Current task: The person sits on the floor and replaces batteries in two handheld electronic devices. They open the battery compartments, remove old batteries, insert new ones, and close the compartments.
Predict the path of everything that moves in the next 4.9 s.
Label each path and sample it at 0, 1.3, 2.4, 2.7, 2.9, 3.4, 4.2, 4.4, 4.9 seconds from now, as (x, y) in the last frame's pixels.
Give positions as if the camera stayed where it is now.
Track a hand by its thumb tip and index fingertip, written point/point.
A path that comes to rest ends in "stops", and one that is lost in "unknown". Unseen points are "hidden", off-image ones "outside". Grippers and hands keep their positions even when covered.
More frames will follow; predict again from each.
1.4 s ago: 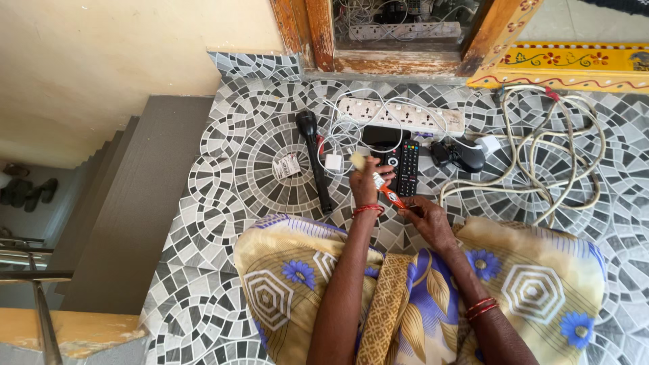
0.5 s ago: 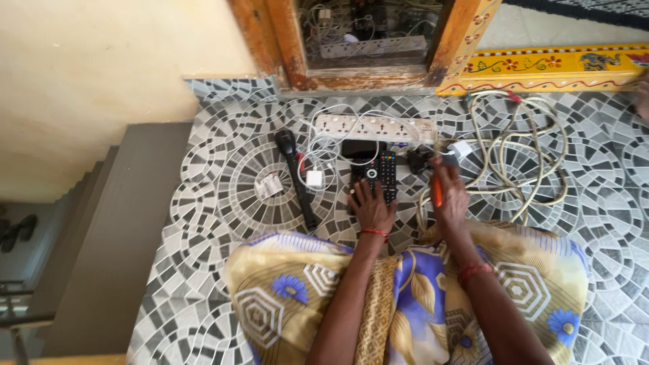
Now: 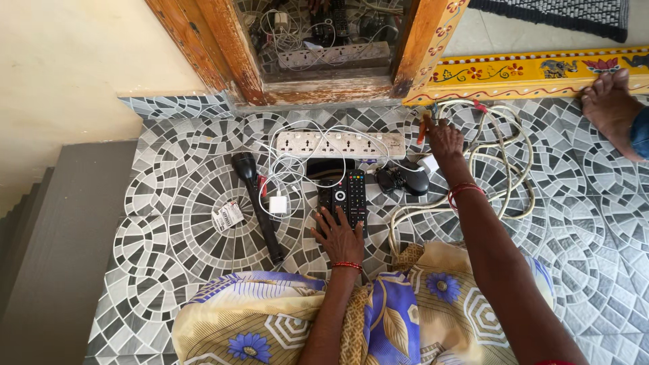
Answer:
orange-handled paintbrush: (424, 128) (426, 142) stops
black remote with coloured buttons: (356, 198) (356, 198) (356, 198) (366, 213) (369, 214) (369, 224) (352, 215) (364, 225) (378, 230)
left hand: (359, 221)/(336, 206) (363, 225)/(356, 210) (355, 187)/(340, 179) (352, 192)/(349, 181) (329, 190)/(342, 195) (350, 199)/(368, 205) (337, 194)/(343, 181) (372, 208)/(341, 179) (393, 228)/(372, 214)
right hand: (430, 133)/(426, 119) (364, 227)/(384, 197) (389, 174)/(394, 162) (366, 231)/(388, 206) (369, 230)/(392, 205) (395, 214)/(372, 213) (382, 225)/(379, 211) (392, 222)/(388, 209) (394, 214)/(394, 190)

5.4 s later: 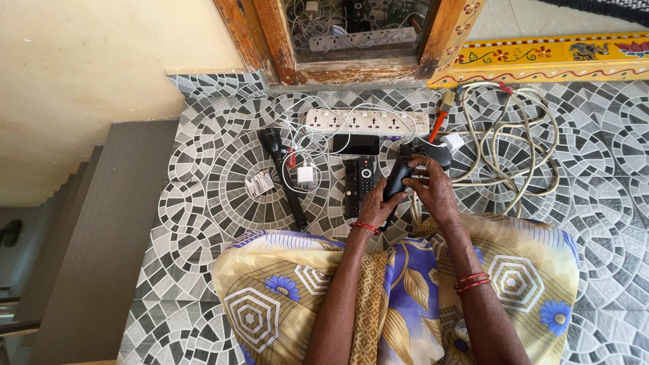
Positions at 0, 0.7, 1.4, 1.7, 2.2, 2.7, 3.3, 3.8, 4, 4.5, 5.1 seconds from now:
black remote with coloured buttons: (394, 184) (395, 183) (397, 194) (397, 203) (399, 203) (395, 206) (391, 209) (392, 209) (393, 207) (395, 190) (394, 189)
left hand: (407, 194)/(394, 185) (406, 193)/(393, 182) (384, 171)/(386, 164) (384, 177)/(382, 165) (388, 180)/(386, 170) (382, 186)/(384, 174) (380, 190)/(380, 175) (388, 192)/(381, 175) (382, 187)/(379, 173) (389, 181)/(390, 181) (400, 210)/(370, 169)
right hand: (404, 181)/(412, 165) (407, 177)/(415, 161) (397, 184)/(399, 171) (389, 191)/(393, 179) (395, 182)/(397, 168) (395, 185)/(395, 168) (395, 188)/(392, 173) (396, 189)/(394, 175) (398, 188)/(393, 171) (395, 195)/(398, 168) (412, 184)/(404, 167)

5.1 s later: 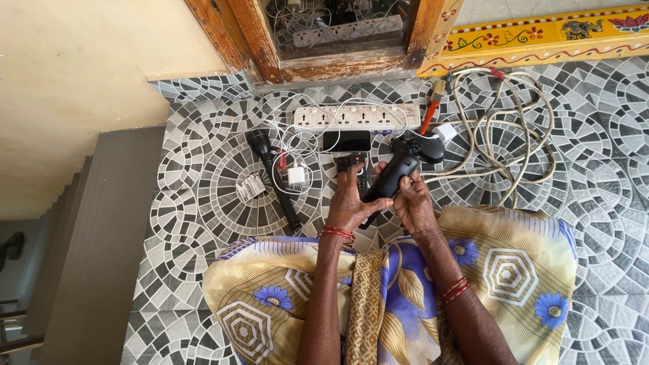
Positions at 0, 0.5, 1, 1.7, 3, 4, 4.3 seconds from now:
black remote with coloured buttons: (386, 184) (377, 177) (370, 176) (374, 185) (385, 164) (385, 194) (391, 178)
left hand: (394, 205)/(361, 164) (368, 198)/(363, 179) (354, 176)/(350, 171) (375, 162)/(375, 158) (379, 214)/(376, 211) (400, 217)/(397, 183) (408, 189)/(380, 163)
right hand: (405, 177)/(396, 160) (397, 179)/(407, 147) (409, 176)/(410, 157) (394, 180)/(366, 189) (401, 161)/(377, 157) (397, 170)/(387, 186) (399, 191)/(381, 191)

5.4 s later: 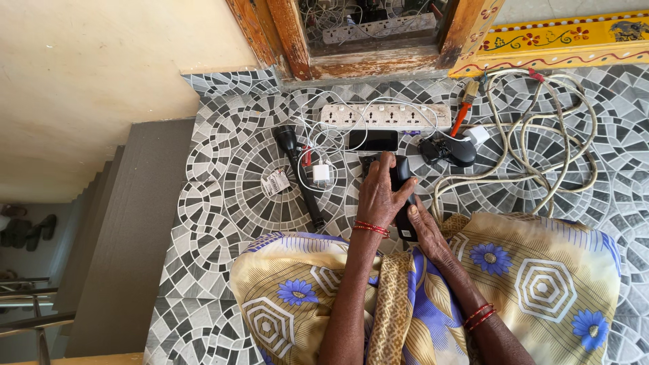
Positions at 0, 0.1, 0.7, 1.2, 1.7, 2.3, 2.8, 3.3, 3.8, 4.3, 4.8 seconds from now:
black remote with coloured buttons: (403, 199) (404, 199) (406, 200) (410, 198) (408, 193) (402, 198) (397, 188) (402, 184) stops
left hand: (418, 179)/(394, 163) (417, 180)/(394, 164) (418, 182)/(394, 167) (403, 178)/(394, 166) (397, 180)/(393, 168) (380, 170)/(409, 168) (398, 181)/(406, 172) (404, 186)/(409, 176) (408, 187)/(411, 176) (409, 188)/(411, 180) (408, 186)/(409, 185)
right hand: (411, 207)/(412, 191) (415, 205)/(415, 192) (415, 208)/(414, 193) (417, 204)/(405, 195) (410, 208)/(409, 189) (425, 195)/(393, 212) (425, 187)/(409, 173) (428, 178)/(415, 174) (431, 179)/(401, 170) (430, 183)/(403, 175) (434, 185)/(403, 175)

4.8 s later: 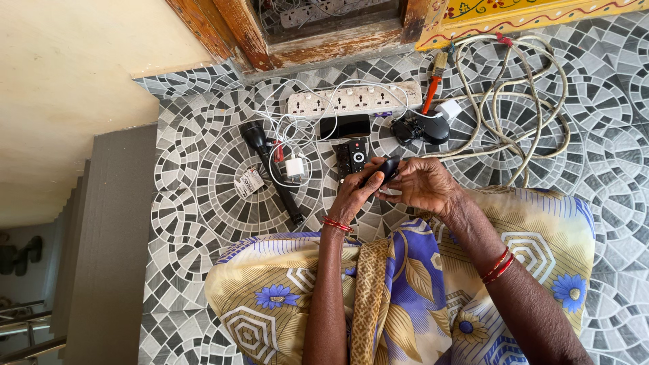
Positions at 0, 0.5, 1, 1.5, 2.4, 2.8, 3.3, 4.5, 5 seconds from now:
black remote with coloured buttons: (379, 173) (376, 196) (374, 197) (375, 197) (373, 195) (376, 193) (376, 192) (370, 201) (373, 183)
black battery cover: hidden hidden hidden hidden (409, 168) (405, 182) (406, 182) (387, 206) (387, 206)
left hand: (380, 174)/(385, 171) (378, 170)/(391, 187) (376, 168)/(391, 182) (375, 166)/(390, 183) (370, 161)/(386, 178) (366, 161)/(392, 176) (368, 162)/(391, 174) (374, 166)/(382, 192) (355, 164)/(358, 184)
right hand: (406, 170)/(375, 163) (402, 169)/(393, 161) (396, 175)/(398, 167) (396, 175)/(402, 169) (423, 159)/(426, 155) (398, 181)/(397, 178) (398, 182)/(397, 178) (400, 187)/(395, 184) (403, 167)/(396, 166)

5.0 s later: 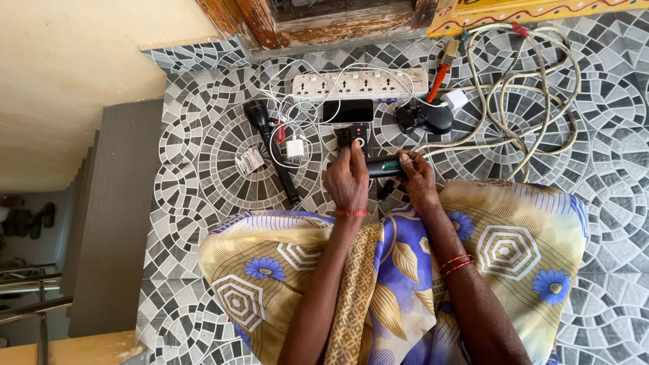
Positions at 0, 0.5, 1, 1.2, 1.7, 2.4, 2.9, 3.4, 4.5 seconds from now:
black remote with coloured buttons: (373, 168) (361, 165) (361, 166) (378, 180) (357, 166) (370, 176) (376, 168) (387, 166) (380, 172)
small battery: (390, 165) (381, 169) (380, 168) (380, 167) (380, 166) (386, 169) (383, 159) hidden (405, 160)
left hand: (355, 148)/(358, 168) (359, 153)/(362, 150) (383, 160)/(379, 154) (396, 177)/(394, 161) (360, 155)/(365, 150) (371, 188)/(364, 167) (383, 179)/(369, 164) (378, 185)/(384, 154) (388, 183)/(373, 176)
right hand: (404, 154)/(398, 153) (398, 161)/(382, 161) (390, 169)/(378, 172) (389, 169)/(376, 173) (395, 163)/(388, 164) (407, 156)/(398, 158) (406, 161)/(401, 159) (412, 157)/(395, 157) (399, 164)/(402, 157)

